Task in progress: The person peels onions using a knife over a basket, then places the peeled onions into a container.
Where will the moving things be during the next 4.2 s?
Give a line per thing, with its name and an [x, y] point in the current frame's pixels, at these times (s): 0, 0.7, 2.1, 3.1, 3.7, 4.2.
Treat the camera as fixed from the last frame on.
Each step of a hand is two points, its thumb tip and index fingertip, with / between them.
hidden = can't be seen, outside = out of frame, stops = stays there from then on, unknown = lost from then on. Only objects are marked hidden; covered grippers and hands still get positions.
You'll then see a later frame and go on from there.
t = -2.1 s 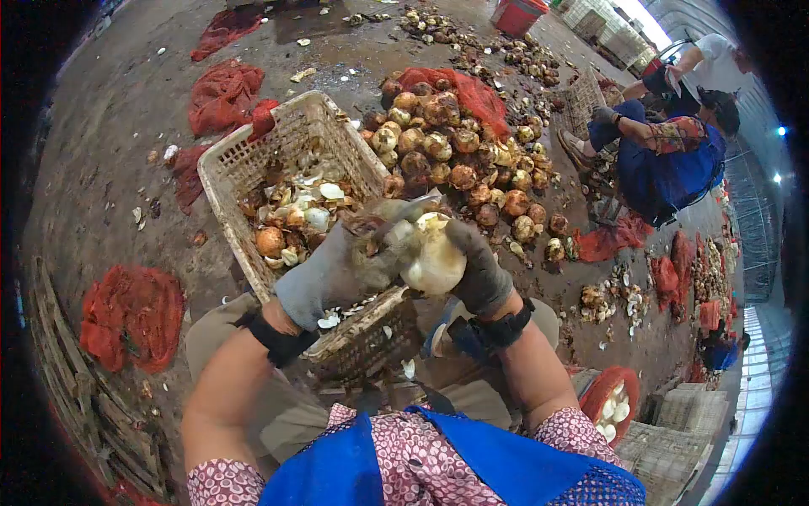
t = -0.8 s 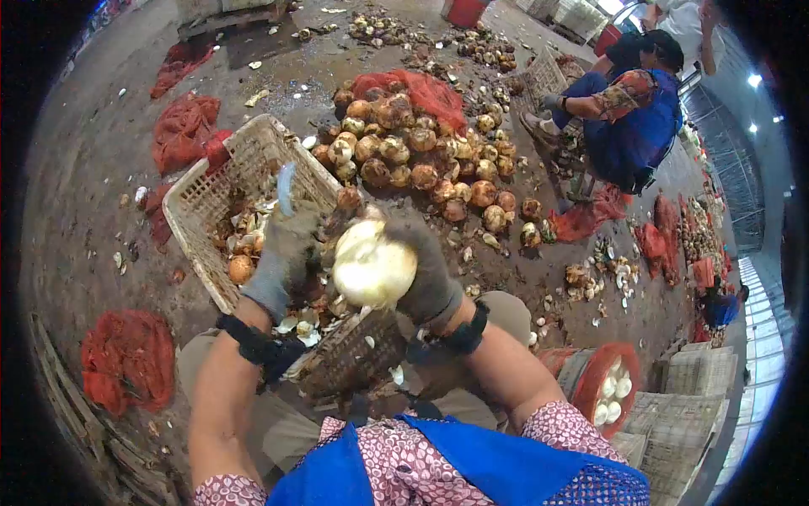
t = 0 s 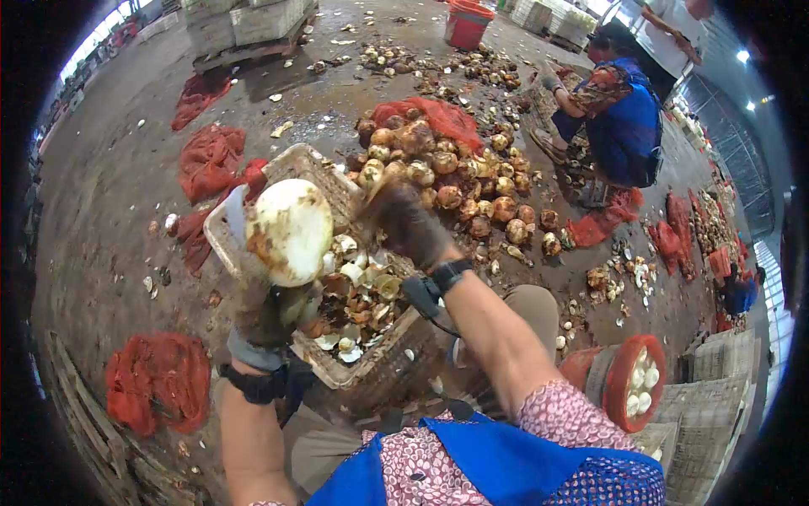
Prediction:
small curved knife: [236, 218] [357, 215] [366, 196] [307, 189] [379, 187] [407, 231]
onion with twin bulbs: [291, 233] [378, 222] [426, 215] [384, 205] [432, 210] [407, 217]
left hand: [250, 260]/[295, 236] [367, 247]/[366, 223] [387, 223]/[388, 214] [361, 196]/[360, 192] [405, 210]/[398, 190] [405, 245]/[384, 192]
right hand: [395, 189]/[370, 183] [370, 227]/[362, 197] [428, 221]/[413, 200] [408, 187]/[396, 195] [470, 172]/[415, 178] [431, 185]/[395, 196]

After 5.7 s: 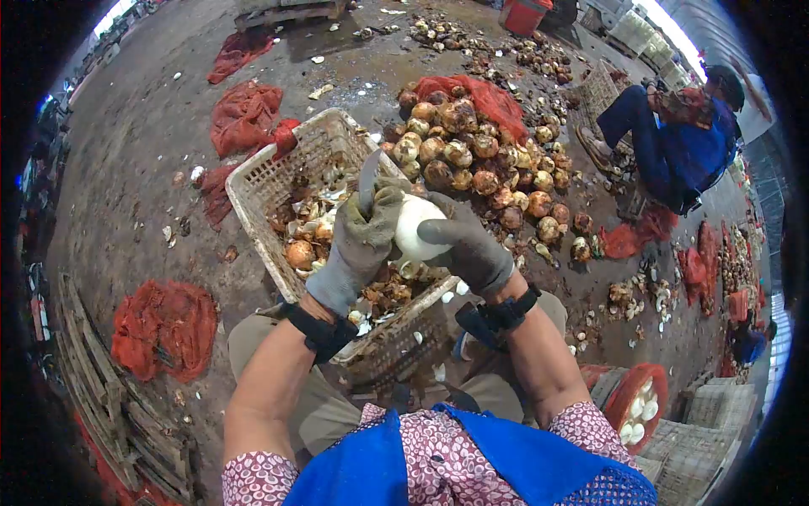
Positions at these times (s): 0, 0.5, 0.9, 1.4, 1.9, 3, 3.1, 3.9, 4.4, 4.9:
small curved knife: [368, 183] [337, 161] [391, 192] [369, 233] [387, 253] [317, 186] [348, 166] [405, 222] [392, 212] [366, 211]
onion with twin bulbs: [421, 228] [432, 217] [432, 235] [679, 283] [646, 421] hidden hidden hidden hidden hidden
large round onion: hidden hidden hidden hidden hidden [553, 192] [524, 177] [411, 199] [412, 201] [398, 201]
left hand: [393, 202]/[395, 188] [358, 176]/[351, 159] [403, 215]/[415, 193] [387, 242]/[362, 227] [393, 260]/[377, 249] [341, 188]/[358, 176] [384, 203]/[398, 190] [367, 254]/[366, 208] [381, 238]/[366, 200] [365, 227]/[352, 188]
right hand: [423, 221]/[403, 195] [448, 197]/[413, 187] [440, 220]/[410, 198] [699, 302]/[690, 261] [653, 387]/[664, 386] [573, 183]/[561, 161] [528, 171]/[535, 137] [446, 167]/[414, 159] [425, 181]/[408, 176] [389, 202]/[384, 171]

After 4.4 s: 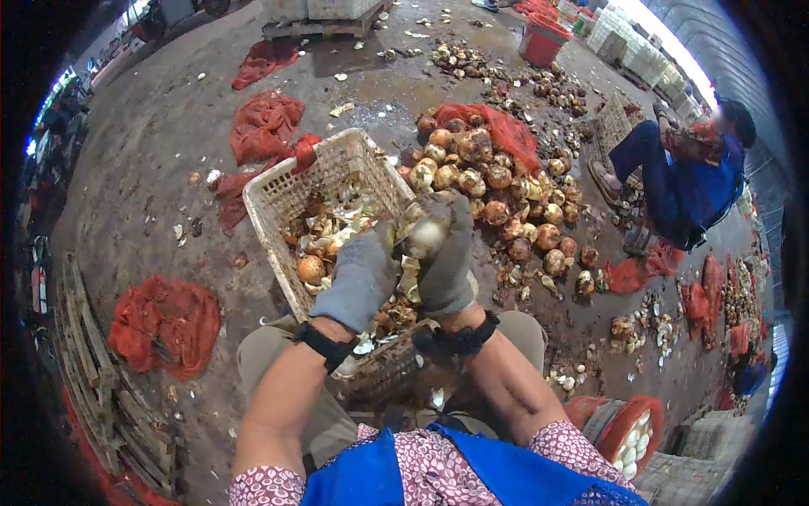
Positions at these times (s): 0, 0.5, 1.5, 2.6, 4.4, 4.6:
small curved knife: [407, 237] [383, 233] [343, 225] [360, 246] hidden hidden
large round onion: [427, 228] [415, 227] [430, 240] [375, 267] [427, 215] [415, 235]
left hand: [395, 261]/[382, 223] [380, 249]/[371, 210] [333, 256]/[327, 233] [368, 252]/[385, 246] [400, 251]/[408, 221] [404, 232]/[399, 202]
right hand: [442, 209]/[426, 203] [408, 228]/[404, 197] [415, 247]/[435, 198] [381, 220]/[366, 217] [422, 233]/[413, 220] [434, 203]/[417, 196]

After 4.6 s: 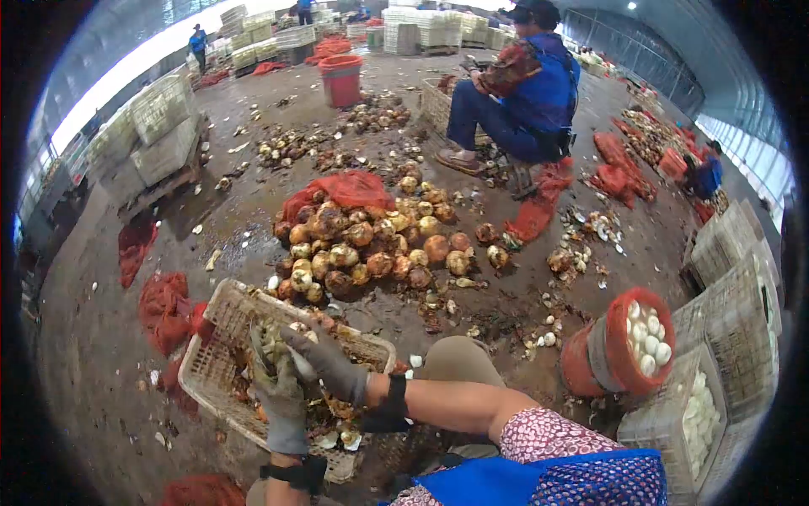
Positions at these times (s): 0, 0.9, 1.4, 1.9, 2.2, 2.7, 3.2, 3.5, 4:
small curved knife: hidden [335, 361] [329, 335] [338, 346] [343, 352] [298, 333] [325, 327] [344, 345] [345, 352]
large round onion: [298, 350] [331, 317] [335, 335] [347, 322] [343, 314] [331, 323] [345, 312] [341, 312] [345, 327]
left hand: [290, 353]/[273, 331] [336, 376]/[322, 361] [331, 370]/[315, 337] [301, 358]/[288, 344] [343, 382]/[328, 356] [327, 351]/[297, 320] [319, 353]/[308, 336] [342, 372]/[334, 348] [338, 381]/[319, 354]
right hand: [286, 323]/[280, 320] [341, 285]/[320, 292] [334, 307]/[320, 313] [351, 292]/[335, 303] [345, 291]/[328, 284] [327, 318]/[319, 299] [355, 278]/[329, 286] [348, 283]/[324, 285] [345, 301]/[331, 304]

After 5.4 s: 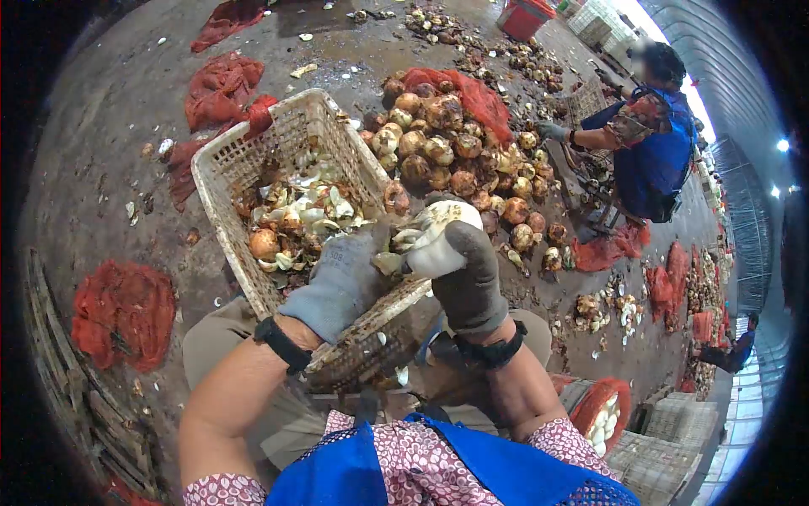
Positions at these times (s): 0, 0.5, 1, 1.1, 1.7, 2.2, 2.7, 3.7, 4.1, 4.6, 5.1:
small curved knife: [394, 257] [367, 233] [344, 212] [297, 202] [419, 219] [333, 193] [396, 249] [339, 163] [325, 175] [280, 182] [308, 191]
large round onion: [442, 238] [423, 276] [440, 252] [445, 244] [420, 266] [436, 254] [417, 256] [400, 280] [383, 216] [355, 223] [350, 215]
left hand: [392, 262]/[395, 224] [364, 253]/[375, 198] [336, 233]/[332, 213] [314, 228]/[303, 196] [396, 251]/[393, 214] [343, 210]/[333, 164] [360, 230]/[371, 178] [356, 202]/[362, 168] [361, 201]/[363, 170] [308, 194]/[317, 168] [337, 218]/[327, 170]
right hand: [457, 224]/[434, 197] [460, 231]/[401, 230] [471, 226]/[421, 212] [475, 216]/[430, 204] [443, 230]/[399, 225] [474, 245]/[410, 215] [456, 221]/[396, 217] [428, 257]/[367, 244] [441, 207]/[385, 143] [388, 212]/[337, 193] [341, 268]/[361, 166]

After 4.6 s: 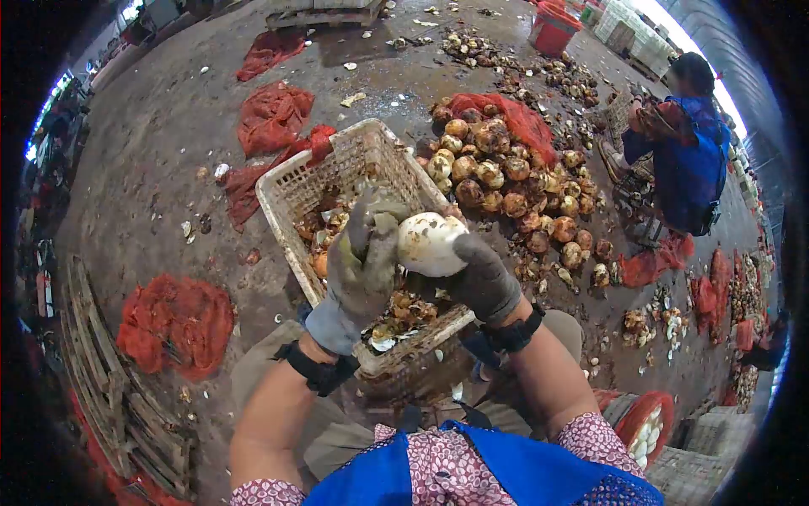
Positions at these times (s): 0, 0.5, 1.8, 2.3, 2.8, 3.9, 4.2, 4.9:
small curved knife: [365, 209] [388, 217] [445, 265] [404, 191] [355, 163] [401, 207] [434, 246] [420, 214]
large round onion: [432, 244] [426, 238] [482, 277] [461, 245] [485, 230] [467, 247] [464, 242] [452, 246]
left hand: [391, 219]/[397, 197] [416, 240]/[403, 198] [421, 254]/[433, 216] [435, 215]/[446, 206] [387, 187]/[373, 173] [398, 219]/[403, 185] [427, 248]/[432, 190] [416, 246]/[401, 182]
right hand: [463, 235]/[413, 218] [419, 283]/[433, 195] [477, 319]/[473, 234] [455, 281]/[478, 180] [535, 203]/[480, 187] [506, 214]/[459, 207] [474, 253]/[456, 203] [430, 259]/[436, 207]

